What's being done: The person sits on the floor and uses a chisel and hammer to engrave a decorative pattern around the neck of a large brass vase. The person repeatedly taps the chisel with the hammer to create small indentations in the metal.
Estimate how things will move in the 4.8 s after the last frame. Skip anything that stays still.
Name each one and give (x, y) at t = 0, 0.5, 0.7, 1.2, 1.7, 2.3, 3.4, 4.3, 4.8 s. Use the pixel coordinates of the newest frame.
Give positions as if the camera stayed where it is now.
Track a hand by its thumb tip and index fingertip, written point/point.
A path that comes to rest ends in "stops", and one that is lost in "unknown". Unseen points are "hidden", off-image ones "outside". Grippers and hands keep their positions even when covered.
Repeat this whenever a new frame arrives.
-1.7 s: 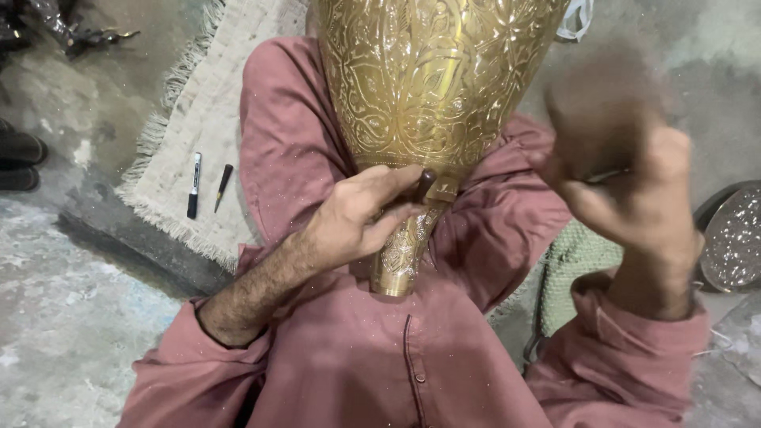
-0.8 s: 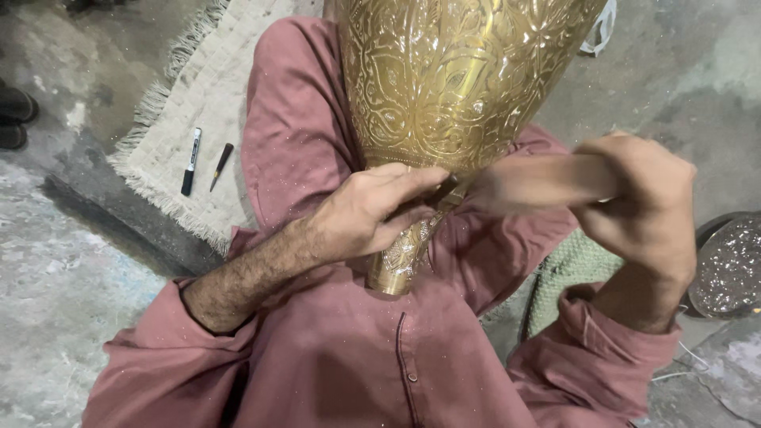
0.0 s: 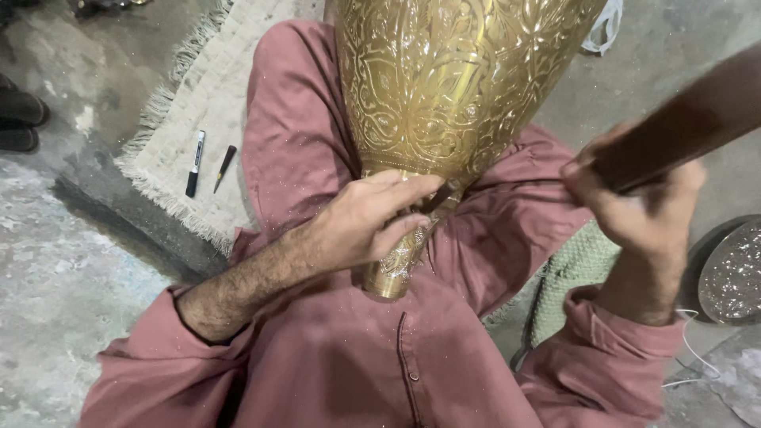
flat wooden mallet stick: (678, 125) (611, 180) (540, 173) (545, 170) (574, 157) (545, 177) (539, 166) (629, 101) (563, 149)
small dark metal chisel: (438, 196) (433, 195) (433, 195) (437, 197) (441, 212) (432, 202) (417, 206) (404, 216) (395, 223)
left hand: (421, 221)/(439, 182) (417, 219)/(435, 179) (421, 219)/(436, 179) (421, 223)/(439, 183) (412, 231)/(440, 198) (417, 227)/(436, 180) (410, 232)/(413, 188) (404, 242)/(399, 196) (400, 243)/(396, 208)
right hand: (570, 179)/(586, 159) (569, 204)/(578, 178) (568, 191)/(569, 171) (573, 183)/(572, 162) (563, 189)/(581, 167) (562, 195)/(567, 170) (556, 190)/(556, 159) (546, 180)/(550, 173) (543, 197)/(543, 155)

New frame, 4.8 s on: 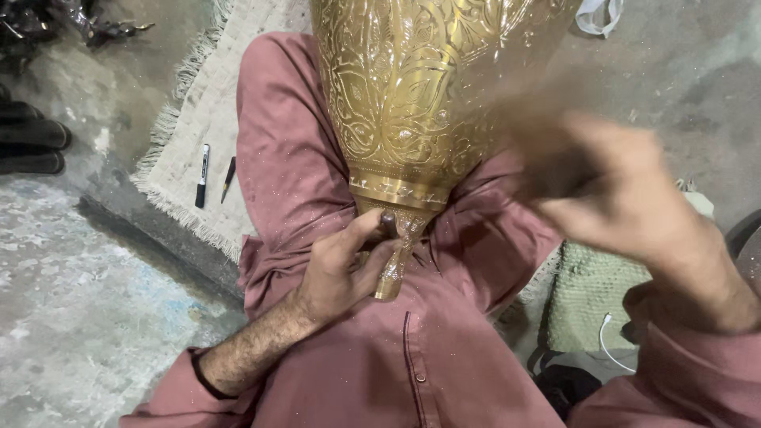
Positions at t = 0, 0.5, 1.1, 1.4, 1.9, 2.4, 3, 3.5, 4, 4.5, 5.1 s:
flat wooden mallet stick: (547, 143) (512, 164) (508, 215) (520, 233) (540, 259) (597, 263) (512, 271) (519, 282) (511, 262) (513, 231) (569, 202)
small dark metal chisel: (386, 225) (414, 236) (432, 227) (438, 229) (436, 239) (440, 249) (447, 261) (445, 267) (428, 254) (405, 243) (402, 242)
left hand: (393, 244)/(386, 209) (404, 256)/(414, 219) (406, 242)/(433, 218) (405, 246)/(440, 224) (421, 238)/(424, 242) (402, 259)/(446, 248) (420, 259)/(462, 259) (403, 267)/(456, 260) (406, 267)/(437, 249) (398, 265)/(406, 229) (396, 266)/(405, 226)
right hand: (530, 192)/(528, 150) (552, 197)/(565, 170) (533, 242)/(534, 211) (527, 257)/(530, 222) (506, 264)/(522, 241) (518, 260)/(541, 249) (513, 287)/(526, 264) (516, 284)/(532, 271) (537, 284)/(539, 258) (545, 238)/(555, 223) (528, 244)/(540, 221)

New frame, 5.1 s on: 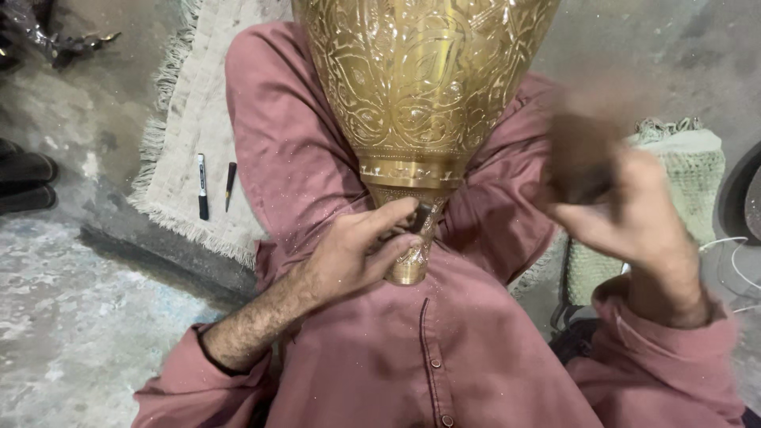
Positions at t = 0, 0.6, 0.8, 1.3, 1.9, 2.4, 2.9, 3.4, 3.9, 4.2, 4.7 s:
flat wooden mallet stick: (583, 152) (528, 194) (518, 202) (665, 176) (651, 207) (548, 219) (563, 226) (599, 227) (645, 226) (540, 223) (532, 182)
small dark metal chisel: (419, 219) (435, 223) (438, 227) (442, 233) (444, 232) (447, 234) (448, 236) (443, 238) (433, 242) (429, 243) (385, 237)
left hand: (416, 244)/(419, 202) (420, 242)/(438, 211) (420, 243)/(444, 216) (424, 249)/(449, 221) (428, 250)/(449, 220) (429, 252)/(451, 222) (424, 250)/(455, 222) (423, 254)/(453, 227) (420, 257)/(443, 232) (415, 258)/(440, 232) (395, 254)/(397, 237)
right hand: (545, 201)/(556, 175) (558, 209)/(557, 180) (550, 224)/(549, 185) (564, 208)/(585, 191) (563, 221)/(582, 208) (576, 237)/(571, 204) (570, 235)/(577, 203) (564, 235)/(577, 215) (570, 230)/(598, 205) (577, 248)/(574, 211) (553, 199)/(556, 158)

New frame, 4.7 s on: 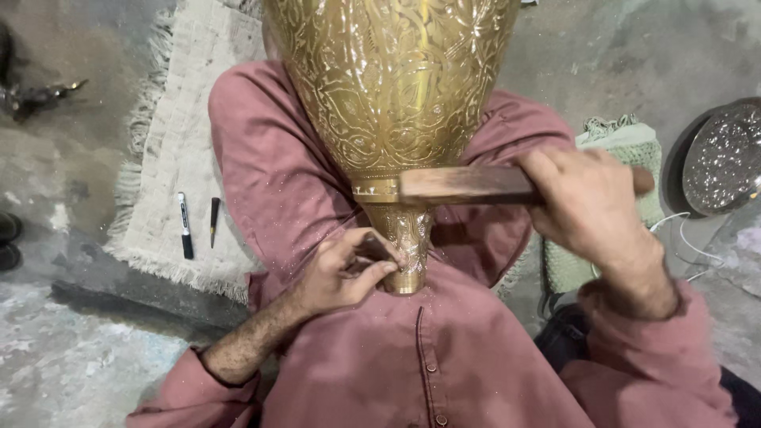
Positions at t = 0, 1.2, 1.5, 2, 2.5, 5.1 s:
large engraved brass vase: (391, 86) (391, 86) (391, 86) (391, 86) (391, 86) (420, 73)
flat wooden mallet stick: (505, 184) (547, 166) (550, 159) (567, 163) (562, 158) (448, 266)
small dark metal chisel: (378, 251) (235, 160) (262, 177) (294, 167) (313, 157) hidden
left hand: (389, 266)/(389, 249) (260, 168)/(227, 148) (282, 185)/(256, 166) (312, 186)/(290, 152) (327, 180)/(311, 139) unknown
right hand: (526, 197)/(524, 161) (506, 193)/(518, 181) (501, 190)/(512, 173) (505, 195)/(508, 180) (494, 192)/(500, 173) outside

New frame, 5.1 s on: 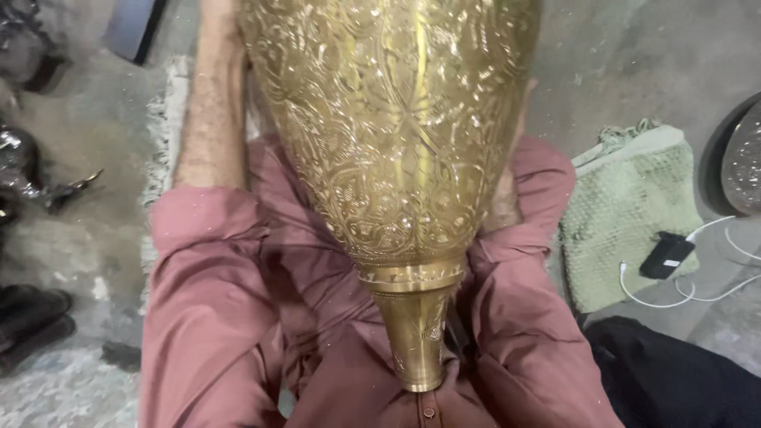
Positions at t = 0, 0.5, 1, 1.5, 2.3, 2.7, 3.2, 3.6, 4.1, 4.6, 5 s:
large engraved brass vase: (395, 137) (354, 148) stops
flat wooden mallet stick: (461, 339) (461, 339) (461, 339) (447, 307) (459, 285) (488, 274) (470, 306) (478, 325) (493, 317) (586, 358) (554, 409)
small dark metal chisel: hidden hidden hidden (199, 254) (352, 270) (360, 271) (382, 282) (393, 301) (391, 297) (408, 318) (417, 345)
right hand: (536, 16)/outside (382, 72)/(378, 47) (470, 189)/(481, 182) (461, 291)/(470, 257) (534, 281)/(543, 221) (562, 264)/(564, 196) (580, 282)/(580, 236) (560, 292)/(583, 258) (597, 289)/(598, 254) (597, 295)/(618, 278) (569, 318)/(595, 314)

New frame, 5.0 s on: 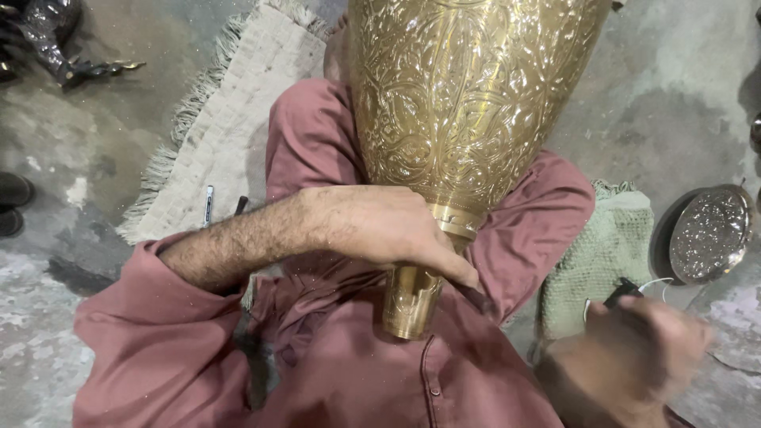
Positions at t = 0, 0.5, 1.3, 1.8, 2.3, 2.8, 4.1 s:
flat wooden mallet stick: (606, 351) (541, 241) (613, 221) (488, 130) (485, 99) (405, 139) (505, 112)
small dark metal chisel: (471, 295) (468, 253) (445, 234) (393, 211) (375, 229) (380, 235) (419, 212)
left hand: (423, 267)/(477, 287) (427, 256)/(487, 252) (420, 247)/(448, 220) (400, 236)/(395, 203) (395, 243)/(378, 223) (399, 246)/(392, 232) (421, 236)/(421, 206)
right hand: (580, 312)/(617, 300) (546, 271)/(573, 227) (624, 234)/(638, 188) (541, 147)/(533, 85) (505, 133)/(484, 88) (459, 132)/(415, 96) (577, 147)/(548, 76)

